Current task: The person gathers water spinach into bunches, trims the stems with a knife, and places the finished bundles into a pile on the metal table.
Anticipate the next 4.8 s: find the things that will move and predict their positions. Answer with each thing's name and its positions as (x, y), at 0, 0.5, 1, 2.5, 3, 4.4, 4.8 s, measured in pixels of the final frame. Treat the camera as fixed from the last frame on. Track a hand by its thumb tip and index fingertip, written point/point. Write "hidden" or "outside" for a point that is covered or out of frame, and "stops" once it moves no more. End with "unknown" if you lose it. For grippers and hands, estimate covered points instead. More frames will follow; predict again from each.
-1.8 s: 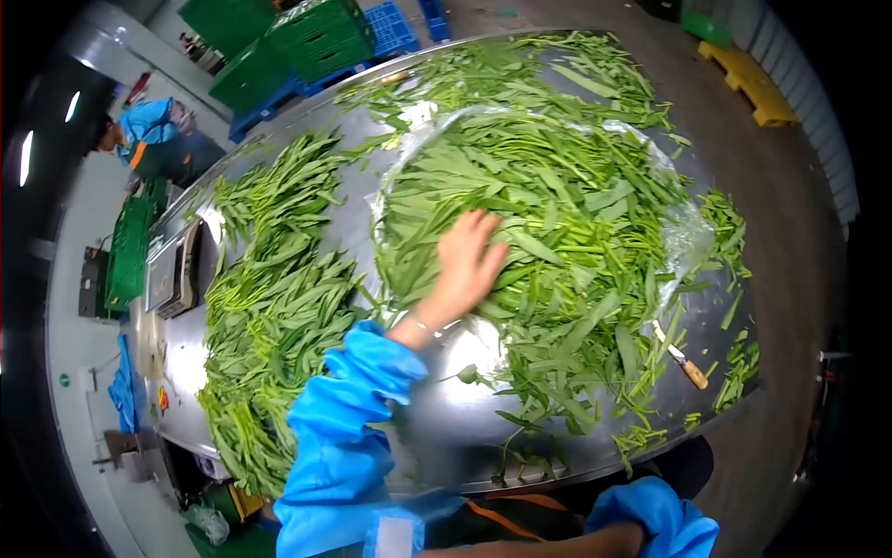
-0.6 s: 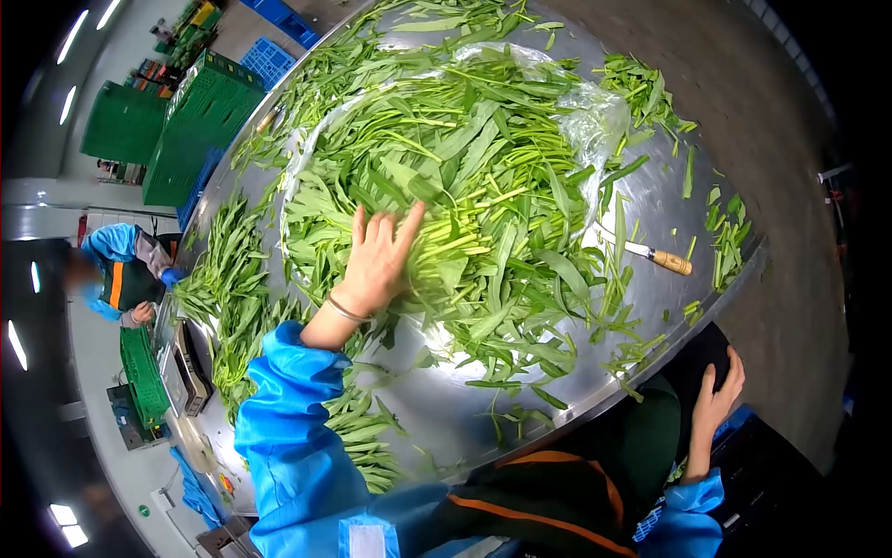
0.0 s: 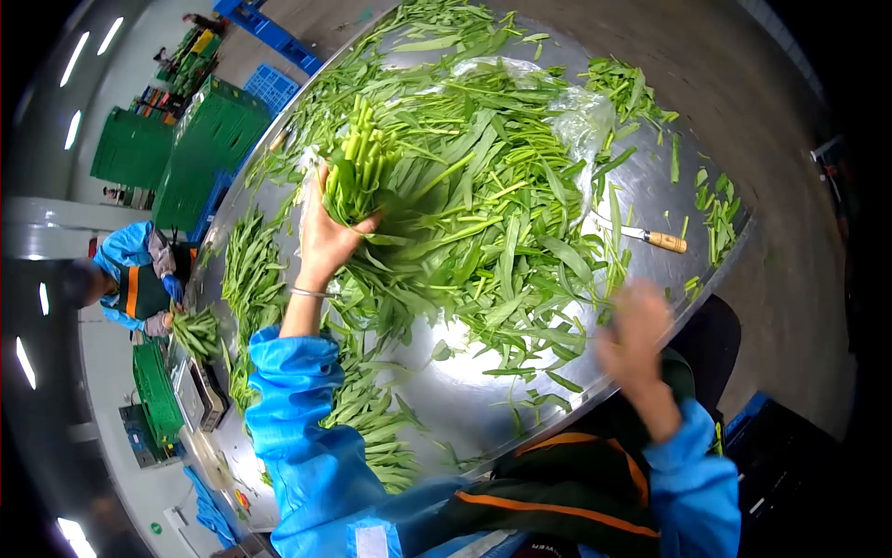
wooden-handled knife: (643, 234) (643, 234) (643, 234) (643, 234) (618, 311) (557, 334) (604, 353)
bunch of water spinach: (362, 198) (408, 247) hidden (483, 335) (496, 363) (480, 367) (448, 324)
left hand: (375, 216)/(326, 165) (421, 228)/(387, 164) (439, 227)/(402, 164) (528, 364)/(532, 320) (517, 350)/(531, 347) (523, 391)/(529, 343) (477, 351)/(484, 335)
right hand: (615, 333)/(616, 297) (436, 219)/(439, 206) (461, 299)/(474, 292) (662, 287)/(659, 253) (614, 332)/(615, 342) (584, 355)/(596, 356) (602, 374)/(607, 376)

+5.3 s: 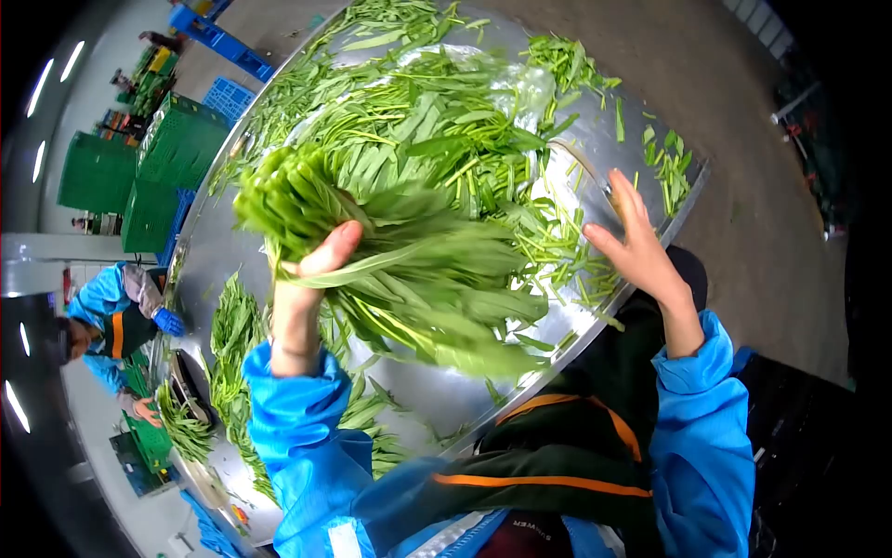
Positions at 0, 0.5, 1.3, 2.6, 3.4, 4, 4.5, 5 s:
wooden-handled knife: (599, 183) (584, 135) stops
bunch of water spinach: (376, 258) (479, 245) (639, 197) (549, 290) (556, 321) (584, 285) (588, 293) (597, 303)
left hand: (356, 230)/(344, 202) (413, 195)/(447, 170) (356, 245)/(356, 238) (452, 303)/(455, 265) (461, 297)/(458, 251) (347, 214)/(335, 195) (446, 283)/(407, 220) (311, 227)/(321, 225)
right hand: (590, 234)/(614, 176) (533, 294)/(513, 199) (628, 263)/(633, 206) (657, 304)/(580, 246) (629, 359)/(584, 283) (618, 332)/(578, 325) (629, 341)/(580, 330) (643, 361)/(593, 366)

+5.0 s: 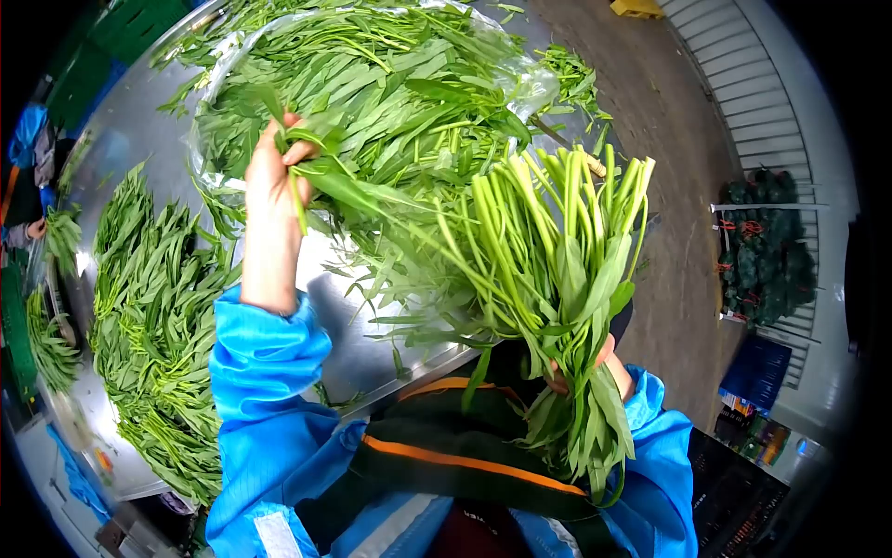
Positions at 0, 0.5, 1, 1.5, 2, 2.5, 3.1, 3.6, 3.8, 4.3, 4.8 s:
bunch of water spinach: (569, 300) (580, 306) (591, 311) (596, 295) (597, 300) (604, 300) (607, 296) (580, 299) (557, 301) (547, 306) (545, 311)
left hand: (275, 116)/(289, 117) (337, 143)/(342, 131) (267, 116)/(298, 117) (420, 186)/(413, 177) (283, 144)/(303, 136) (314, 190)/(343, 167) (484, 272)/(479, 244) (350, 222)/(325, 165) (417, 275)/(421, 197) (479, 295)/(477, 217) (486, 293)/(477, 225)
right hand: (600, 364)/(553, 359) (590, 352)/(551, 340) (587, 350)/(559, 349) (592, 347)/(571, 360) (602, 334)/(568, 350) (582, 348)/(550, 348) (573, 362)/(540, 344) (565, 371)/(528, 340) (561, 370)/(521, 335) (560, 381)/(516, 334) (554, 387)/(519, 332)

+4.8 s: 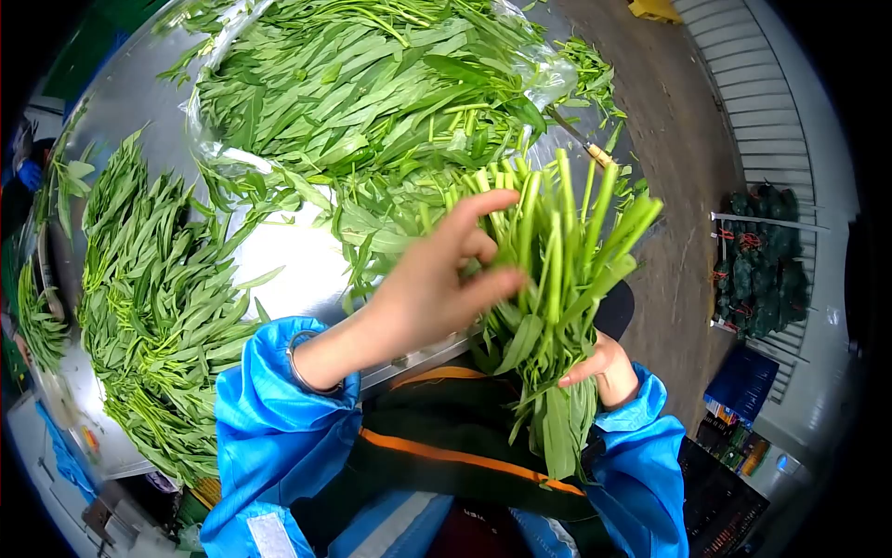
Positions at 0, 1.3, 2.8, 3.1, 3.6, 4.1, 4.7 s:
bunch of water spinach: (555, 307) (555, 270) (552, 278) (555, 282) (551, 281) (531, 271) (545, 293)
left hand: (505, 286)/(501, 212) (466, 277)/(479, 230) (492, 278)/(493, 270) (346, 176)/(341, 148) (474, 284)/(489, 265) (411, 248)/(414, 226) (481, 275)/(488, 269)
right hand: (558, 385)/(526, 326) (590, 330)/(601, 275) (576, 343)/(589, 280) (584, 346)/(597, 278) (573, 347)/(594, 276) (560, 343)/(580, 270) (581, 362)/(595, 285)

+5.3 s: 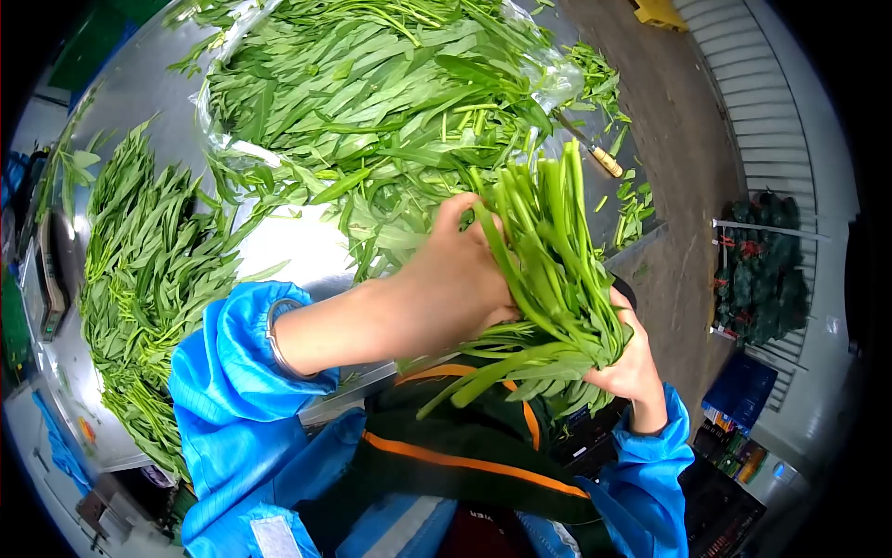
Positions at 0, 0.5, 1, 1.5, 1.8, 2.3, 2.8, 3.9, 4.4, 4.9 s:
bunch of water spinach: (551, 293) (547, 288) (549, 293) (544, 296) (545, 303) (560, 301) (553, 297) (523, 316) (522, 333) (578, 328)
left hand: (513, 313)/(518, 295) (448, 293)/(459, 210) (494, 309)/(505, 256) (407, 251)/(419, 175) (407, 204)/(411, 186) (499, 290)/(503, 285) (473, 296)/(495, 269) (495, 271)/(512, 228) (482, 276)/(525, 241) (529, 171)/(532, 135)
right hand: (576, 363)/(586, 288) (580, 346)/(601, 280) (595, 342)/(605, 291) (608, 351)/(611, 293) (608, 361)/(615, 299) (620, 351)/(608, 296) (608, 348)/(605, 291) (580, 371)/(578, 297) (586, 387)/(584, 318) (619, 387)/(582, 313)

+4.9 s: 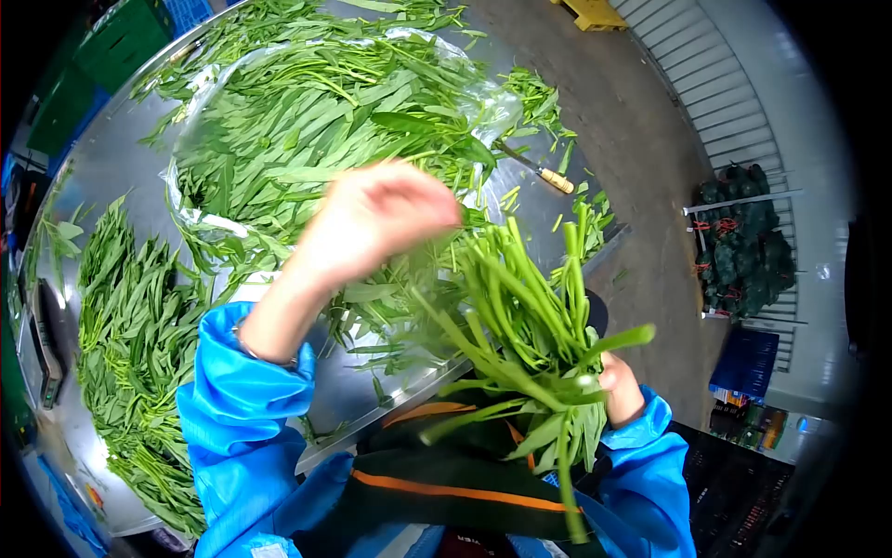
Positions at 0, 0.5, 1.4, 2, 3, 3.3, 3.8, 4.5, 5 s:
bunch of water spinach: (537, 349) (537, 337) (563, 312) (581, 339) (541, 335) (516, 327) (390, 265) (401, 270) (390, 280)
left hand: (444, 220)/(445, 185) (500, 323)/(506, 280) (364, 250)/(351, 197) (303, 253)/(312, 238) (454, 405)/(466, 276) (470, 412)/(430, 301) (422, 360)/(428, 332) (411, 378)/(414, 347) (412, 352)/(416, 337)
right hand: (586, 396)/(539, 334) (578, 391)/(560, 327) (639, 357)/(610, 314) (639, 364)/(612, 334) (595, 333)/(549, 310) (560, 333)/(558, 320) (425, 238)/(427, 172) (443, 340)/(437, 322) (419, 368)/(422, 327)

